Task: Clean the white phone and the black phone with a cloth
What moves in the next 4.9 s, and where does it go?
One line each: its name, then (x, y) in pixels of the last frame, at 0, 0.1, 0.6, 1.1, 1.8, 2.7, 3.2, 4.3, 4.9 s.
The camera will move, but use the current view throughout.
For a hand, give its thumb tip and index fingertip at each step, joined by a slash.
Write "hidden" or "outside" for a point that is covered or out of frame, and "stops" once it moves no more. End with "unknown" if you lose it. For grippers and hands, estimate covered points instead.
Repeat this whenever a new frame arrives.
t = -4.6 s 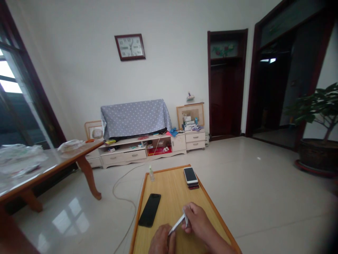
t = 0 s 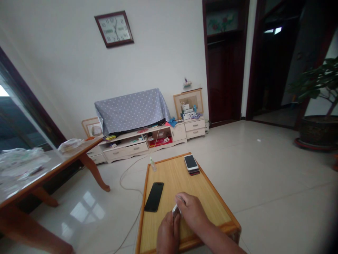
white smartphone: (176, 210) (177, 208) (175, 212) (176, 206) (175, 207) (176, 205) (177, 207) (184, 211) (190, 217)
small white cleaning cloth: (182, 200) (185, 197) (181, 205) (185, 204) (183, 207) (189, 210) (192, 213) (194, 213) (197, 209)
left hand: (177, 218)/(180, 217) (177, 217)/(180, 216) (177, 218)/(180, 217) (177, 217)/(179, 217) (176, 216)/(178, 212) (177, 210)/(180, 206) (176, 209)/(182, 210) (179, 210)/(184, 215) (186, 213)/(190, 221)
right hand: (178, 200)/(177, 206) (179, 198)/(178, 204) (177, 201)/(176, 208) (181, 195)/(181, 202) (179, 196)/(179, 204) (185, 200)/(187, 209) (187, 202)/(189, 212) (189, 201)/(192, 210) (192, 199)/(195, 205)

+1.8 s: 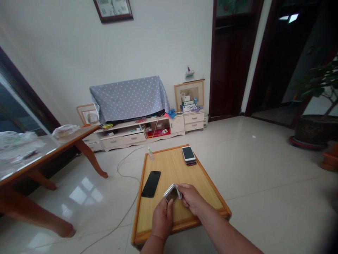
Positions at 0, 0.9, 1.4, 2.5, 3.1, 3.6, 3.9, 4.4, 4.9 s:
white smartphone: (172, 193) (173, 192) (174, 193) (180, 197) (186, 203) (182, 197) stops
small white cleaning cloth: (180, 194) (185, 197) (188, 199) (190, 199) (193, 196) (189, 195) (188, 196) (188, 190) (188, 191)
left hand: (172, 201)/(174, 198) (174, 196)/(176, 193) (173, 195)/(178, 196) (176, 196)/(180, 201) (182, 199)/(186, 206) (188, 211)/(177, 196) (183, 209)/(175, 196) (183, 209)/(177, 199) (183, 209)/(176, 194)
right hand: (176, 184)/(176, 191) (182, 187)/(183, 196) (183, 189)/(185, 198) (185, 189)/(188, 196) (189, 186)/(191, 192) (187, 186)/(191, 193) (186, 187)/(189, 192) (186, 189)/(185, 187) (187, 192)/(186, 192)

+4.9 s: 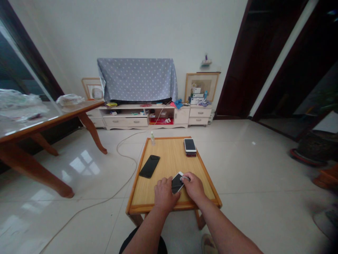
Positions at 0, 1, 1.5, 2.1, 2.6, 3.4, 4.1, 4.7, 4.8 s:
small white cleaning cloth: (185, 179) (177, 187) (178, 187) (172, 189) (171, 189) (173, 183) (175, 180) (183, 174) (179, 180)
left hand: (178, 193)/(173, 179) (174, 194)/(168, 183) (173, 194)/(168, 183) (173, 195)/(167, 181) (172, 194)/(166, 179) (174, 194)/(166, 179) (174, 194)/(167, 180) (174, 197)/(170, 186) (174, 196)/(170, 185)
right hand: (184, 178)/(183, 179) (180, 193)/(176, 187) (184, 199)/(175, 187) (177, 198)/(170, 190) (175, 196)/(168, 188) (179, 191)/(171, 182) (179, 190)/(173, 181) (184, 186)/(180, 175) (181, 191)/(176, 181)

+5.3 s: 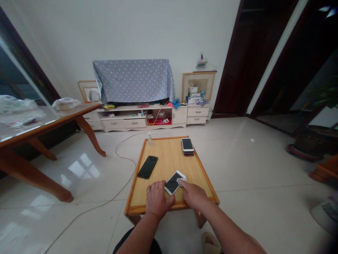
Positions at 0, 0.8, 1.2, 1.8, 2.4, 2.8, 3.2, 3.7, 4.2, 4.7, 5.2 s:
small white cleaning cloth: (181, 181) (181, 185) (181, 184) (172, 189) (181, 175) (176, 178) (175, 176) (178, 173) (171, 181) (172, 187) (176, 188)
right hand: (186, 192)/(179, 181) (185, 192)/(178, 185) (184, 191)/(177, 184) (178, 196)/(170, 187) (182, 185)/(177, 177) (178, 187)/(172, 181) (178, 184)/(171, 177) (180, 181)/(175, 172) (175, 188)/(169, 181) (178, 194)/(170, 187) (181, 195)/(173, 191)

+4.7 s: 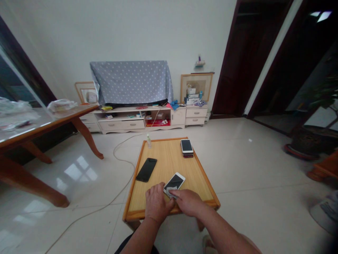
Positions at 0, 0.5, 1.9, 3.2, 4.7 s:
small white cleaning cloth: (172, 191) (175, 192) (184, 179) (180, 178) (176, 188)
right hand: (178, 198)/(170, 191) (181, 199)/(172, 195) (186, 188)/(181, 181) (182, 186)/(176, 181) (180, 193)/(173, 190)

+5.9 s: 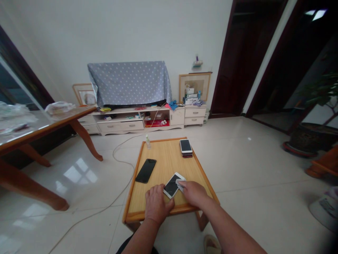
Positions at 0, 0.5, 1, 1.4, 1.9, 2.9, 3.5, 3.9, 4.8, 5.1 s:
white smartphone: (174, 185) (174, 185) (172, 185) (172, 184) (175, 184) (174, 183) (170, 181) (172, 178) (169, 175) (174, 177)
small white cleaning cloth: (180, 184) (184, 180) (182, 181) (180, 177) (166, 190) (184, 176) (182, 176) (182, 171) (171, 188) (183, 172)
left hand: (170, 198)/(166, 188) (170, 195)/(165, 187) (168, 196)/(163, 186) (165, 193)/(164, 184) (166, 193)/(163, 182) (167, 191)/(169, 187) (164, 186)/(162, 181) (168, 185)/(166, 179) (166, 183)/(166, 177) (169, 186)/(168, 178)
right hand: (184, 190)/(177, 185) (185, 187)/(180, 179) (183, 183)/(181, 181) (183, 172)/(183, 173) (169, 186)/(167, 190) (185, 172)/(184, 177) (182, 172)/(181, 174) (184, 168)/(183, 168) (173, 181)/(175, 184) (184, 167)/(184, 170)

